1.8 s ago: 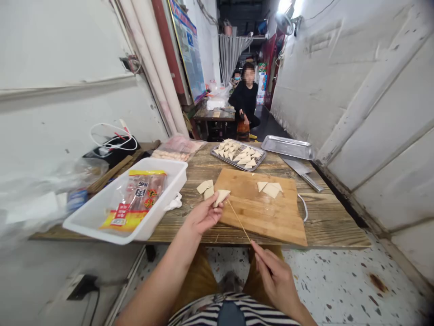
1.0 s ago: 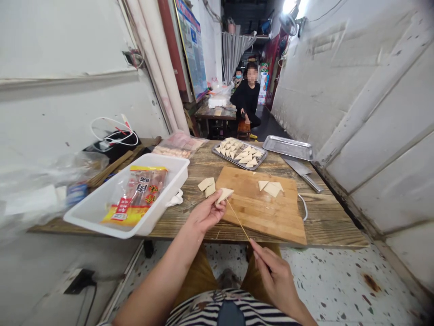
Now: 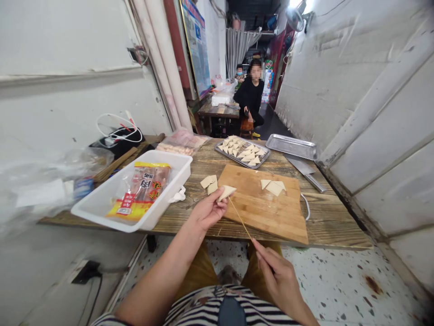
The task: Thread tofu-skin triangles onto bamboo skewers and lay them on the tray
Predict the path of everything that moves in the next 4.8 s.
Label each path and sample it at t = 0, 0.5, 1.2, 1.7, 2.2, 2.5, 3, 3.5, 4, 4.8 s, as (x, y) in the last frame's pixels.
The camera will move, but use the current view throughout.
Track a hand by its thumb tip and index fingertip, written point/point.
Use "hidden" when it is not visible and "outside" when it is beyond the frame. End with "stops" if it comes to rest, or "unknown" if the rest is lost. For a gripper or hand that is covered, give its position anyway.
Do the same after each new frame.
thin bamboo skewer: (242, 222) (243, 220) (242, 221) (242, 217) (244, 215) (246, 210) (276, 212) (288, 218) (258, 223) (256, 224)
pale tofu-skin triangle: (227, 191) (230, 190) (231, 190) (233, 192) (237, 194) (246, 205) (277, 222) (290, 232) (263, 239) (262, 241)
pale tofu-skin triangle: (264, 183) (264, 183) (264, 183) (264, 183) (264, 183) (264, 183) (264, 183) (271, 186) (246, 192) (246, 197)
left hand: (224, 190)/(226, 190) (228, 189)/(229, 188) (229, 184)/(234, 183) (231, 188)/(233, 188) (234, 190)/(237, 189) (245, 198)/(247, 199) (259, 192)/(258, 187) (270, 192)/(271, 188) (244, 194)/(245, 190) (242, 196)/(245, 195)
right hand: (261, 258)/(252, 238) (261, 256)/(251, 238) (254, 253)/(247, 238) (254, 246)/(246, 233) (254, 243)/(246, 231) (255, 232)/(247, 228) (281, 232)/(274, 232) (294, 243)/(285, 241) (271, 251)/(260, 248) (268, 253)/(259, 249)

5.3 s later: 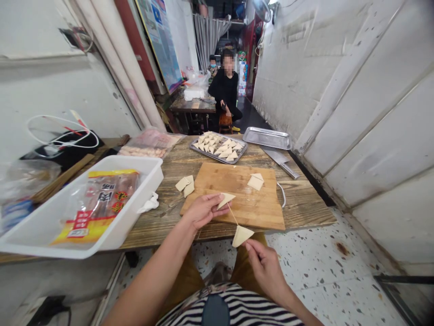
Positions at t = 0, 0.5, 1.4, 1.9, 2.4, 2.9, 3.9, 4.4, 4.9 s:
thin bamboo skewer: (235, 220) (238, 220) (274, 215) (272, 214) (270, 216) (233, 223) stops
pale tofu-skin triangle: (241, 235) (242, 235) (276, 225) (274, 225) (272, 227) (238, 234) stops
pale tofu-skin triangle: (226, 198) (233, 205) (273, 208) (271, 209) (270, 209) (231, 217) stops
pale tofu-skin triangle: (255, 183) (255, 183) (255, 183) (258, 180) (248, 178) (219, 193) (223, 195) stops
left hand: (223, 197)/(226, 196) (231, 203)/(234, 202) (263, 189)/(252, 182) (261, 184)/(261, 176) (247, 179)/(249, 184) (218, 191)/(216, 196) (220, 195)/(221, 193) stops
right hand: (248, 246)/(239, 244) (249, 244)/(240, 242) (279, 235)/(273, 235) (277, 235)/(270, 234) (276, 237)/(268, 235) (243, 242)/(236, 244) (244, 245)/(237, 245) stops

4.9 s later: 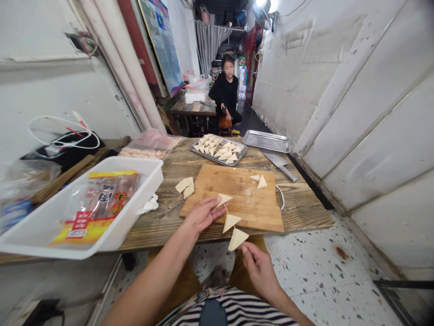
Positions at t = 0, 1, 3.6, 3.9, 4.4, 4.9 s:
steel cleaver: (277, 161) (277, 161) (277, 161) (277, 161) (277, 161) (298, 165)
square tofu-skin piece: (182, 186) (182, 186) (182, 186) (182, 186) (183, 185) (201, 189)
right hand: (243, 248)/(235, 247) (242, 245)/(234, 246) (234, 143)/(237, 142) (282, 172)/(287, 174) (280, 173)/(282, 169) (302, 189)/(302, 181)

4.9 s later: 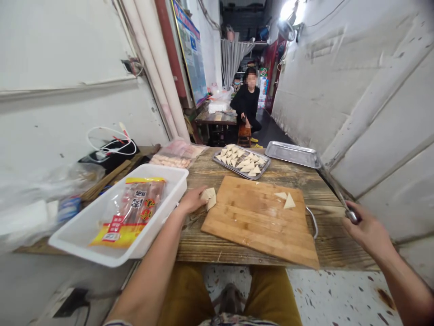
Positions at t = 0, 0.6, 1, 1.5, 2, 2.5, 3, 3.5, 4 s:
steel cleaver: (334, 186) (285, 218) (278, 222) (273, 228) (272, 229) (270, 228) (287, 212) (296, 217) (276, 222)
square tofu-skin piece: (223, 203) (248, 213) (254, 221) (256, 222) (256, 223) (256, 223) (262, 218) (269, 208) (269, 208)
rectangular tofu-skin piece: (212, 200) (212, 200) (212, 200) (212, 200) (212, 200) (212, 200) (212, 200) (215, 194) (219, 188)
right hand: (340, 216)/(340, 206) (303, 246)/(303, 252) (301, 251)/(299, 252) (301, 259)/(299, 261) (301, 257)/(299, 258) (301, 262)/(295, 256) (310, 238)/(311, 241) (315, 246)/(320, 255) (294, 245)/(295, 253)

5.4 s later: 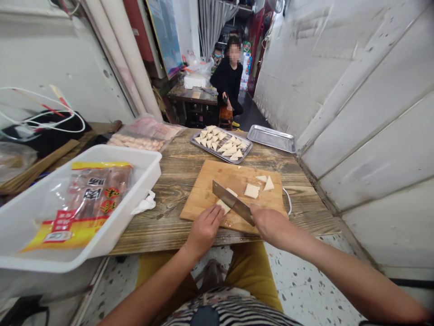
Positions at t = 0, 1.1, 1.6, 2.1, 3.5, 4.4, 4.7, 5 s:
steel cleaver: (233, 202) (229, 206) (228, 205) (217, 204) (240, 208) (237, 209) (237, 209) (224, 204)
rectangular tofu-skin piece: (227, 201) (223, 202) (223, 202) (224, 200) (232, 213) stops
left hand: (223, 221)/(227, 211) (214, 224)/(219, 215) (213, 225)/(219, 216) (214, 224)/(219, 216) (226, 227)/(233, 220) stops
right hand: (259, 221)/(254, 218) (255, 216)/(257, 217) (254, 214)/(255, 212) (244, 214)/(246, 212) (265, 223)/(269, 225) (266, 217)/(268, 216) (267, 217)/(268, 216) (251, 216)/(254, 215)

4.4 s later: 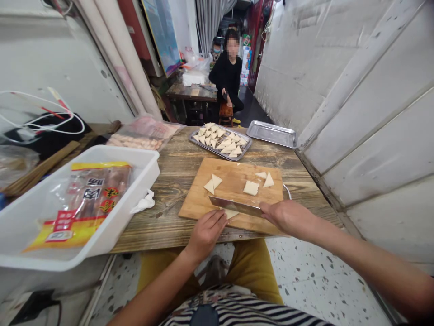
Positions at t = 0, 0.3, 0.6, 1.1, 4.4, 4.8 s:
steel cleaver: (235, 206) (235, 207) (222, 201) (297, 168) (291, 179) (291, 179)
rectangular tofu-skin piece: (230, 212) (230, 212) (229, 212) (230, 210) (230, 191) (230, 191)
bundle of bamboo skewers: hidden hidden hidden hidden (309, 189) (291, 185)
left hand: (223, 225)/(229, 217) (224, 225)/(229, 217) (224, 225)/(229, 216) (230, 219)/(231, 206) (248, 235)/(259, 228) (253, 204)/(258, 198)
right hand: (264, 214)/(267, 213) (266, 214)/(267, 213) (249, 213)/(252, 212) (319, 201)/(319, 192) (304, 196)/(306, 191) (290, 191)/(295, 191)

